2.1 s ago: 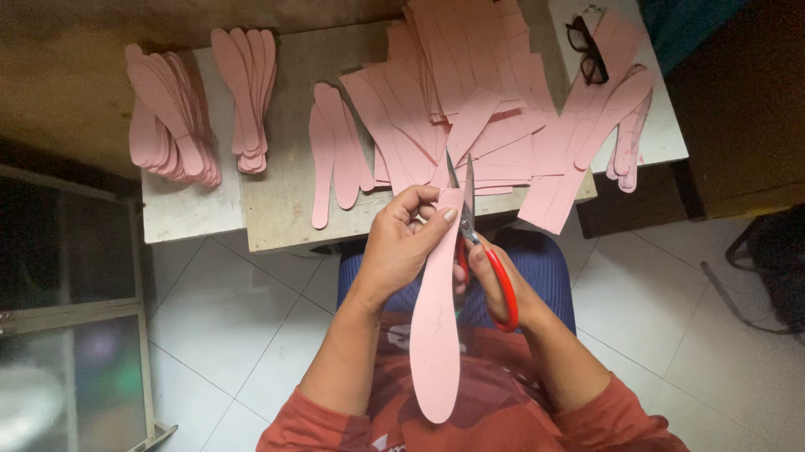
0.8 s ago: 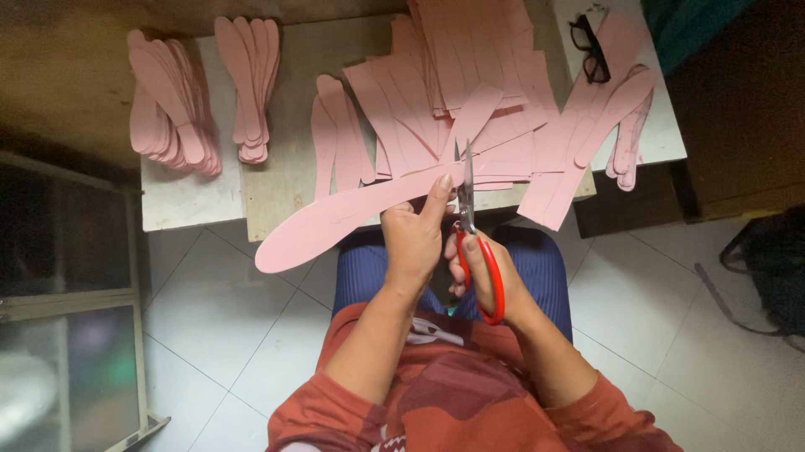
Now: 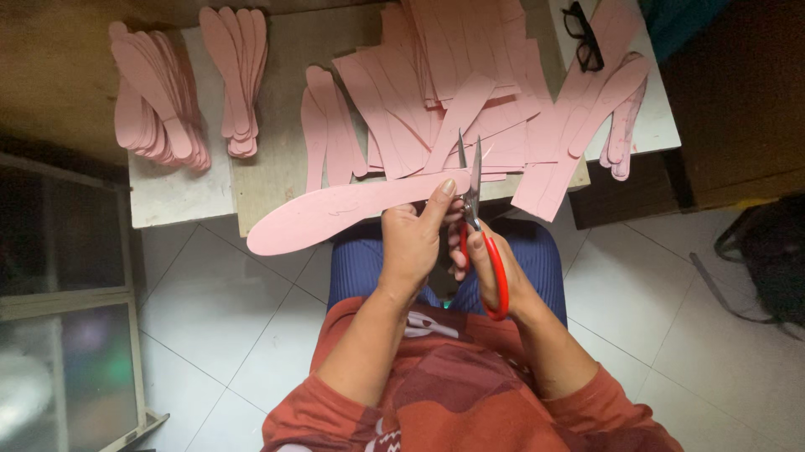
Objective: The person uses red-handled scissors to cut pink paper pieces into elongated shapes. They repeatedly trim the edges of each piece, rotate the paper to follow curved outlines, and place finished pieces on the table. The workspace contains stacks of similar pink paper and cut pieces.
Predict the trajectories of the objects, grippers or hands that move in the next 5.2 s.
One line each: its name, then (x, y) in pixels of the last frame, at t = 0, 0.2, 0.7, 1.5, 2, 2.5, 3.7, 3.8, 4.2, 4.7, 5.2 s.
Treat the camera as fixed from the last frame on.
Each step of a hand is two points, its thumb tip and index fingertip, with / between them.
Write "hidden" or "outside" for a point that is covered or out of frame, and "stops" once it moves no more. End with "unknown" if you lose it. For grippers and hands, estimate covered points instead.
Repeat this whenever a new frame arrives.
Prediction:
red-handled scissors: (474, 223) (471, 224) (465, 229) (468, 227) (455, 226) (465, 219) (487, 223) (485, 225) (465, 243) (462, 254) (464, 255)
pink paper insole cutout: (355, 205) (348, 196) (336, 145) (350, 126) (357, 96) (367, 91) (344, 125) stops
pink paper strip with traced outline: (458, 119) (458, 119) (458, 119) (458, 119) (458, 119) (458, 119) (478, 104) (416, 93) (302, 106) (400, 111) (407, 109)
left hand: (448, 185)/(457, 199) (444, 185)/(452, 185) (437, 179)/(429, 168) (439, 185)/(426, 154) (426, 179)/(413, 172) (389, 161)/(372, 130) (442, 144)/(438, 137) (426, 143)/(419, 129) (370, 156)/(338, 130) (429, 186)/(405, 149) (433, 186)/(411, 150)
right hand: (476, 233)/(448, 237) (475, 235)/(455, 254) (466, 237)/(449, 255) (466, 234)/(457, 251) (450, 234)/(458, 260) (459, 222)/(461, 250) (481, 226)/(471, 246) (479, 230)/(467, 244) (454, 255)/(445, 247) (452, 270)/(439, 258) (456, 266)/(450, 272)

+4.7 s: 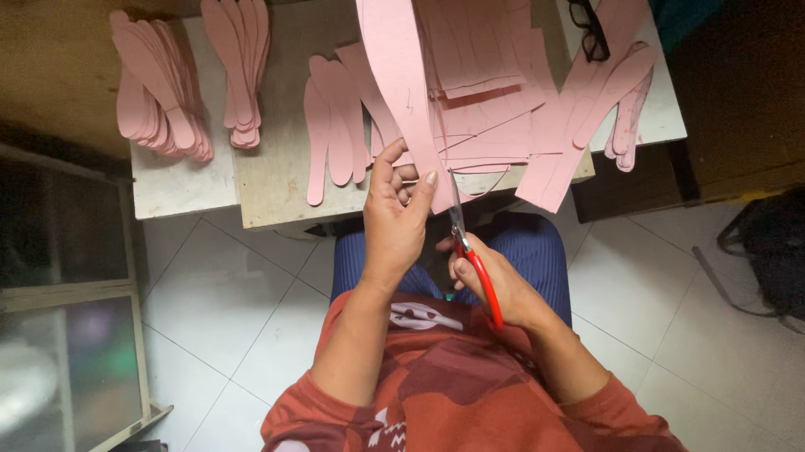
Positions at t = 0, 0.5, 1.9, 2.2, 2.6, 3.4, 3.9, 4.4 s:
red-handled scissors: (465, 246) (468, 247) (481, 238) (477, 237) (470, 250) (482, 251) (476, 255) (482, 229)
pink paper strip with traced outline: (409, 94) (415, 92) (437, 104) (436, 105) (414, 128) (437, 146) (419, 155) (450, 177)
left hand: (433, 177)/(409, 140) (436, 178)/(414, 141) (452, 191)/(438, 160) (449, 191)/(437, 161) (419, 169)/(407, 141) (447, 187)/(436, 160) (422, 169)/(414, 146) (448, 184)/(440, 162)
right hand: (455, 261)/(442, 250) (459, 257)/(453, 264) (469, 255)/(454, 235) (468, 247)/(459, 244) (459, 263)/(462, 266) (463, 253)/(445, 227) (457, 261)/(458, 262) (463, 248)/(446, 224)

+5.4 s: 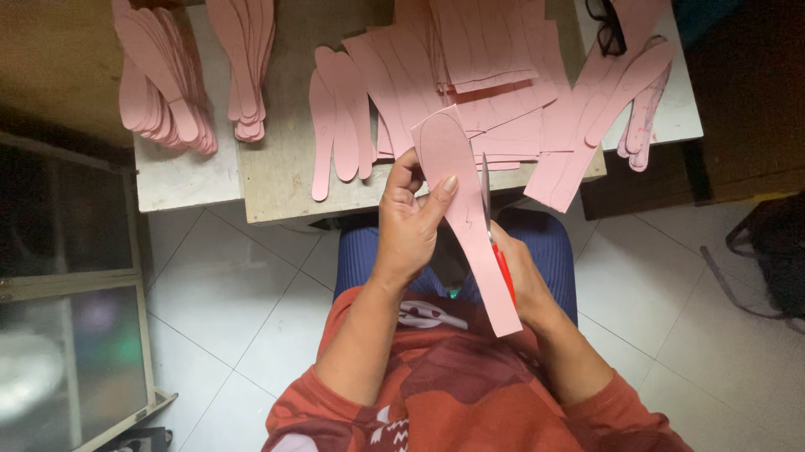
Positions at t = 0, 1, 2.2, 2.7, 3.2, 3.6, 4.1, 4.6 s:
pink paper strip with traced outline: (467, 218) (462, 232) (459, 232) (462, 261) (461, 265) (443, 262) (440, 266) (429, 267)
left hand: (453, 181)/(440, 150) (461, 190)/(448, 163) (458, 190)/(447, 165) (473, 196)/(468, 177) (474, 195)/(471, 179) (465, 193)/(464, 177) (470, 208)/(475, 186) (468, 205)/(470, 182)
right hand: (471, 252)/(463, 219) (477, 238)/(464, 228) (481, 238)/(476, 256) (485, 248)/(475, 208) (493, 245)/(476, 258) (495, 242)/(490, 267) (500, 242)/(459, 222) (500, 239)/(479, 253)

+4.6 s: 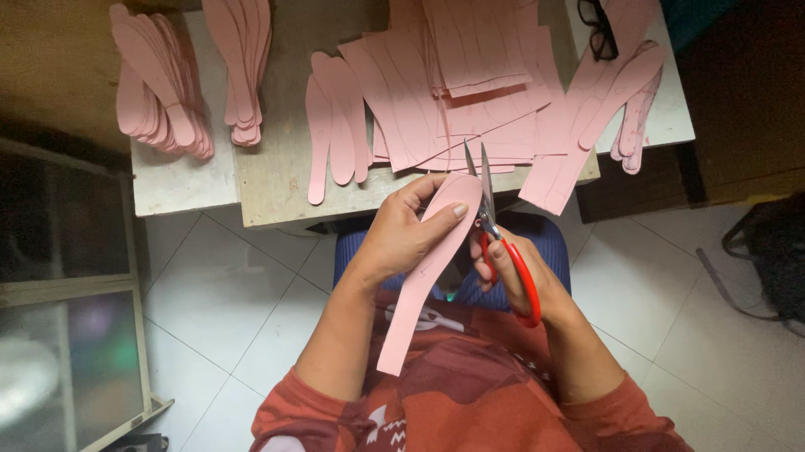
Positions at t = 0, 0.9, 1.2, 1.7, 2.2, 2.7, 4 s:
red-handled scissors: (492, 232) (485, 209) (478, 212) (482, 214) (480, 219) (474, 228) (480, 230)
pink paper strip with traced outline: (425, 270) (394, 205) (375, 202) (378, 199) (370, 189) (353, 149) (364, 136)
left hand: (463, 208)/(466, 185) (475, 192)/(475, 214) (447, 183)/(461, 201) (446, 185)/(463, 196) (438, 180)/(449, 176) (423, 170)/(424, 161) (443, 182)/(434, 170)
right hand: (495, 241)/(475, 256) (482, 211)/(465, 234) (473, 222)/(449, 205) (486, 224)/(451, 226) (486, 224)/(459, 244) (476, 231)/(469, 261) (476, 242)/(484, 263)

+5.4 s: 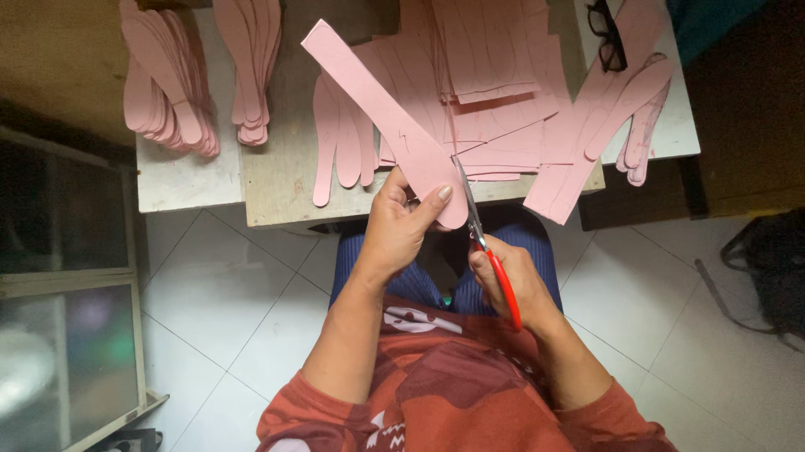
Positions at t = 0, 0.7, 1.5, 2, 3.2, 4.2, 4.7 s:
red-handled scissors: (479, 239) (513, 217) (477, 235) (480, 239) (488, 239) (507, 230) (489, 238)
pink paper strip with traced outline: (396, 129) (437, 148) (450, 288) (454, 290) (433, 297) (398, 239) (378, 231)
left hand: (445, 191)/(440, 172) (464, 206)/(468, 195) (454, 201)/(452, 189) (462, 202)/(455, 196) (471, 215)/(469, 208) (459, 221)/(464, 193) (464, 202)/(464, 187)
right hand: (472, 253)/(480, 273) (480, 242)/(479, 244) (472, 257)/(459, 231) (471, 262)/(460, 234) (490, 263)/(462, 240) (515, 235)/(486, 259) (484, 257)/(461, 234)

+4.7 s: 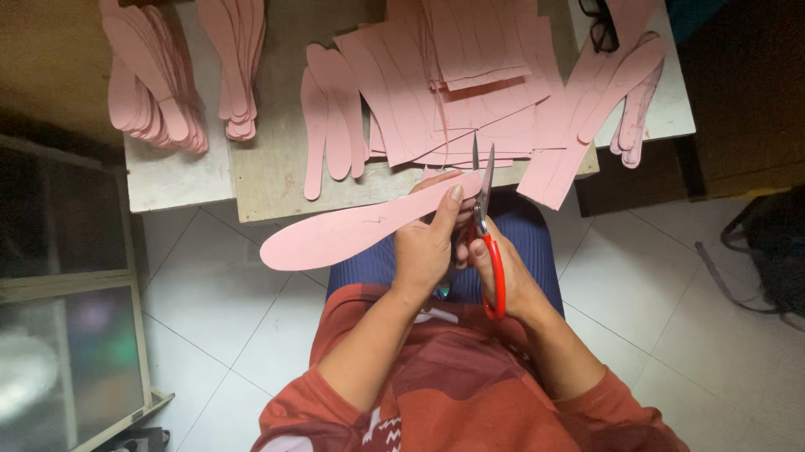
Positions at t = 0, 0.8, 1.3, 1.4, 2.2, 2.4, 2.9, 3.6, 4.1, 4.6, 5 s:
red-handled scissors: (483, 226) (480, 233) (477, 229) (478, 228) (472, 236) (470, 236) (467, 234) (472, 229) (479, 233) (468, 237) (468, 248)
pink paper strip with traced outline: (371, 223) (354, 201) (353, 187) (352, 187) (364, 120) (369, 109) (378, 100) (341, 87) stops
wide pink paper sheet with traced outlines: (475, 30) (475, 30) (475, 30) (475, 30) (475, 30) (475, 30) (475, 30) (475, 30) (479, 31) (439, 72) (411, 81)
left hand: (456, 191)/(456, 176) (444, 187)/(448, 175) (456, 198)/(442, 182) (458, 201)/(443, 184) (440, 193)/(417, 166) (437, 191)/(413, 163) (429, 190)/(414, 151) (449, 77)/(421, 47) (455, 109)/(413, 66) (394, 134)/(388, 130) (416, 160)/(396, 138)
right hand: (477, 245)/(456, 223) (485, 245)/(468, 262) (479, 248)/(450, 237) (482, 248)/(448, 234) (473, 252)/(470, 267) (470, 253)/(471, 271) (465, 248)/(473, 270) (468, 239)/(467, 260) (474, 240)/(471, 263) (465, 249)/(459, 264) (460, 258)/(449, 261)

